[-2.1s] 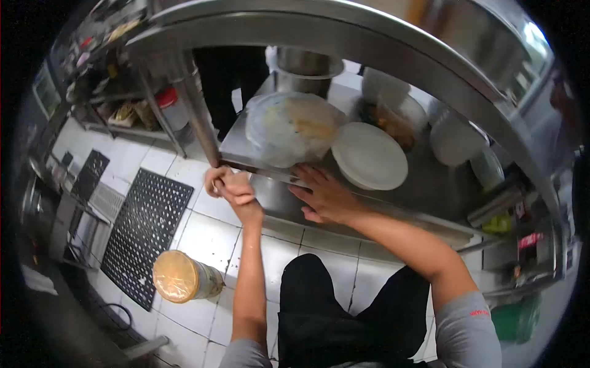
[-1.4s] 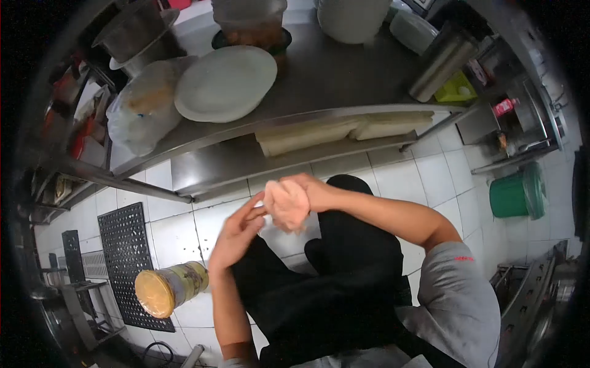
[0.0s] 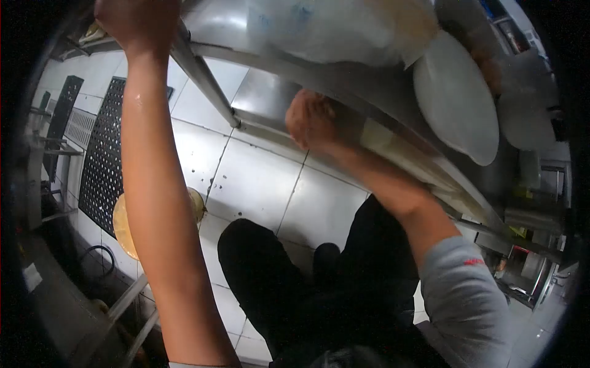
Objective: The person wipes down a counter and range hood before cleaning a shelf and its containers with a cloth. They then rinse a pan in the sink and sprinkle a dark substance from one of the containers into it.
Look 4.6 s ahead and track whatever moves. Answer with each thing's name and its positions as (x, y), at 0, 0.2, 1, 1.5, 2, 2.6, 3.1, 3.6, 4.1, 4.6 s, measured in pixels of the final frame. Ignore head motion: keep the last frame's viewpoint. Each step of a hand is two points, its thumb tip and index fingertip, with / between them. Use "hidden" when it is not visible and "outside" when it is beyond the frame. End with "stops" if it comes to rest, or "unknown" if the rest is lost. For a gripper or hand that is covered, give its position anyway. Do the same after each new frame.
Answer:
pink cleaning cloth: (297, 118) (289, 104) (259, 97) (266, 95) (307, 126) (296, 109) (293, 99) (301, 100) (325, 118) (318, 111)
right hand: (300, 116)/(308, 98) (294, 104)/(298, 85) (252, 107)/(250, 91) (254, 100)/(254, 84) (307, 123)/(309, 112) (291, 100)/(296, 83) (297, 108)/(294, 81) (313, 103)/(314, 90) (340, 104)/(344, 96) (323, 99)/(325, 94)

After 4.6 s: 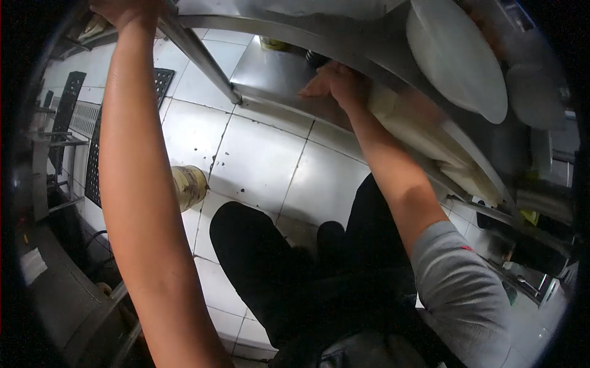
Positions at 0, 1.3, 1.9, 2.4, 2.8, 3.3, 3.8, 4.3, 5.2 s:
pink cleaning cloth: (319, 84) (317, 82) (335, 103) (301, 131) (278, 233) (325, 278) (378, 323) hidden outside
right hand: (324, 71)/(326, 67) (317, 76)/(323, 72) (326, 99)/(335, 87) (298, 135)/(287, 133) (280, 219)/(274, 212) (229, 249)/(231, 258) (356, 321)/(358, 330) unknown

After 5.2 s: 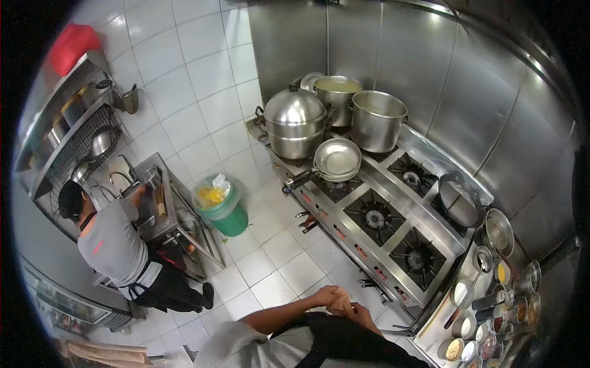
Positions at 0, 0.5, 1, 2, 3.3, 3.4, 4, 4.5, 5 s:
pink cleaning cloth: (342, 303) (347, 300) (371, 296) (478, 44) hidden hidden hidden hidden outside
left hand: (343, 298)/(343, 299) (355, 297)/(356, 288) (382, 295)/(387, 284) (459, 31)/(445, 30) unknown
right hand: (345, 309)/(348, 306) (357, 300)/(352, 299) (373, 291)/(366, 286) (452, 281)/(456, 265) (416, 286)/(417, 278) (411, 292)/(410, 286) (412, 310)/(411, 302) (403, 315)/(403, 310) (402, 328)/(401, 325)

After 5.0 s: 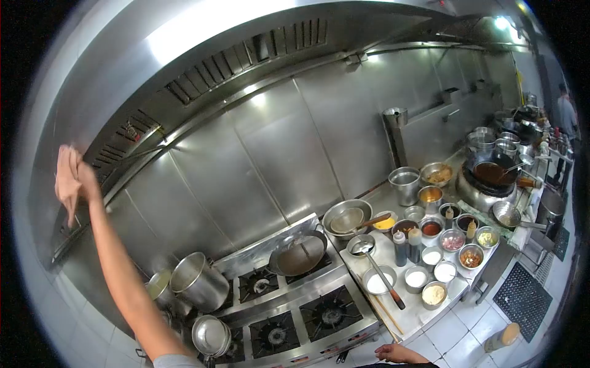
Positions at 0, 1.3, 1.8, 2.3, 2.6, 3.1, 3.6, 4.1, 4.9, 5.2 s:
pink cleaning cloth: (67, 178) outside outside (361, 356) (396, 328) (404, 326) (404, 326) (404, 326) hidden hidden
left hand: (81, 150)/(77, 140) outside/(319, 364) outside outside outside outside outside outside outside outside
right hand: (377, 357)/(376, 354) outside/(324, 367) outside (361, 355)/(362, 349) (396, 330)/(400, 322) outside outside outside outside outside

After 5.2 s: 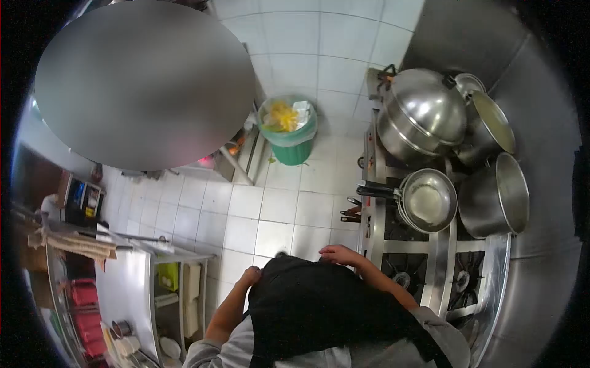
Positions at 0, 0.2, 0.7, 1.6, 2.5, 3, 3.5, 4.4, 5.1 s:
left hand: (264, 271)/(260, 273) (260, 275)/(258, 277) (232, 242)/(231, 246) (162, 240)/(166, 240) (92, 223)/(94, 222) (93, 206)/(93, 208) (129, 210)/(129, 209) (156, 200)/(158, 204) (98, 55)/(90, 47)
right hand: (322, 256)/(320, 253) (314, 261)/(310, 257) (322, 243)/(324, 245) (212, 150)/(213, 151) (199, 151)/(194, 145) (188, 153)/(187, 147) (164, 130)/(164, 122) outside outside

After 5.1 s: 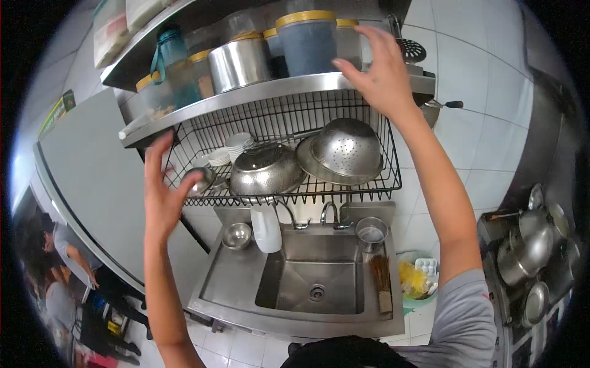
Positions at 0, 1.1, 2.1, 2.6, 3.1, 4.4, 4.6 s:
straight-sided steel pot: (240, 66) (213, 44) (258, 61) stops
dark-filled tub with yellow lid: (307, 44) (344, 35) (303, 45) (317, 42) (320, 43) (327, 41) (327, 41)
nearly empty clear tub with yellow lid: (157, 95) (157, 95) (157, 95) (159, 94) (136, 94) hidden hidden
left hand: (197, 180)/(171, 142) (200, 73)/(204, 25) (255, 79)/(220, 39) (151, 74)/(131, 66) (129, 93)/(114, 92) (154, 84)/(154, 79) (171, 98)/(165, 89)
right hand: (343, 60)/(360, 33) (341, 24)/(373, 1) (299, 61)/(338, 12) (317, 46)/(348, 18) (324, 44)/(345, 23) (327, 43)/(344, 26) (316, 78)/(339, 45)

